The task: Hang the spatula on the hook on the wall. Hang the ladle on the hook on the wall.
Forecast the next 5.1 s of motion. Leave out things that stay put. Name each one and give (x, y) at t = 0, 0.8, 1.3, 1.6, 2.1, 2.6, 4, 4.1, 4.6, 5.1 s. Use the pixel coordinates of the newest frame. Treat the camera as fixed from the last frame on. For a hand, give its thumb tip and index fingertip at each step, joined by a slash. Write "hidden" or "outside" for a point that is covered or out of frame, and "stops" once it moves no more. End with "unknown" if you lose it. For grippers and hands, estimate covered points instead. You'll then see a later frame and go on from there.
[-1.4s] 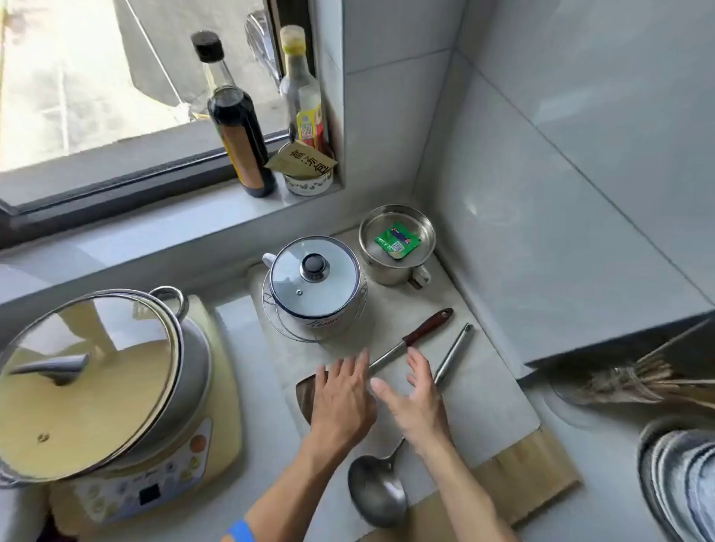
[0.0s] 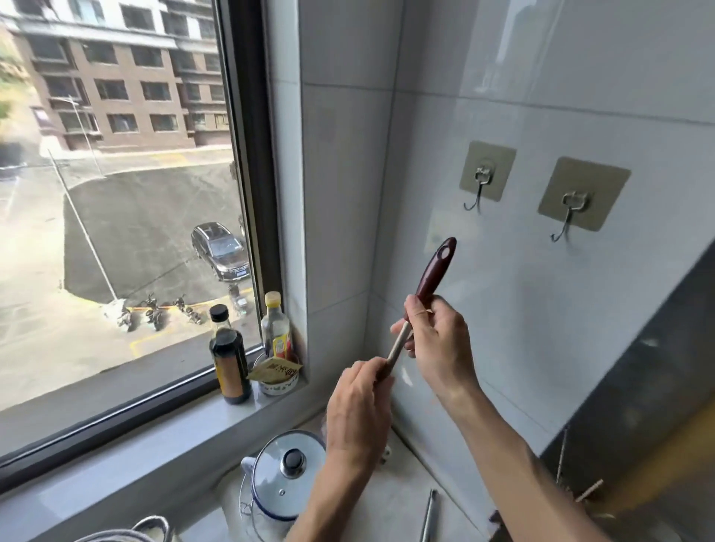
metal spatula with dark red handle: (399, 344) (435, 283) (444, 284) (449, 280) stops
stainless steel ladle: (427, 527) (427, 527) (427, 527) (427, 527) (427, 527) outside (494, 341) (493, 340) (497, 333) (503, 332)
left hand: (388, 378)/(388, 369) (424, 324)/(425, 315) (439, 312)/(440, 308) (437, 321)/(430, 304) outside outside (493, 376)/(486, 371) (493, 375)/(486, 371) (500, 362)/(495, 357) (504, 367)/(497, 359)
right hand: (411, 296)/(405, 319) (440, 245)/(436, 264) (451, 296)/(452, 290) (456, 333)/(458, 322) (443, 499)/(443, 489) outside (522, 296)/(529, 287) (521, 297)/(529, 289) (534, 327)/(539, 310) (528, 354)/(530, 335)

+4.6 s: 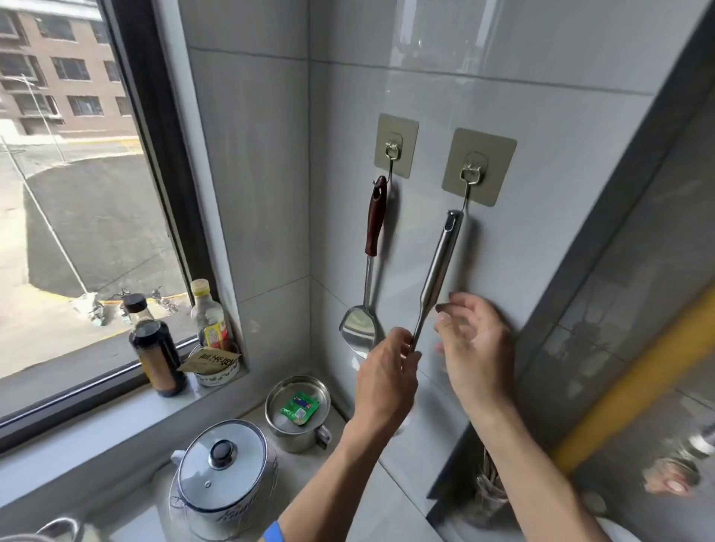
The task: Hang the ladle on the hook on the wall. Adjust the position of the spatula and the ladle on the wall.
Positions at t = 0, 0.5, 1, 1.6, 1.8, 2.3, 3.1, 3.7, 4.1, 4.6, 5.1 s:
stainless steel ladle: (421, 322) (428, 321) (435, 315) stops
left hand: (417, 352)/(412, 347) (423, 356)/(417, 349) (362, 373)/(365, 346) (357, 364)/(363, 327) (353, 369)/(363, 327) (359, 366)/(364, 327) (353, 377)/(359, 328) (353, 380)/(360, 328) (352, 399)/(363, 344) (362, 356)/(365, 305) (364, 358)/(368, 305)
right hand: (442, 316)/(446, 298) (440, 342)/(441, 324) (358, 335)/(353, 331) (367, 343)/(363, 326) (370, 348)/(367, 327) (366, 354)/(363, 329) (380, 413)/(383, 396) (389, 415)/(392, 402) (406, 418)/(402, 392) (411, 413)/(406, 398) (418, 413)/(411, 393)

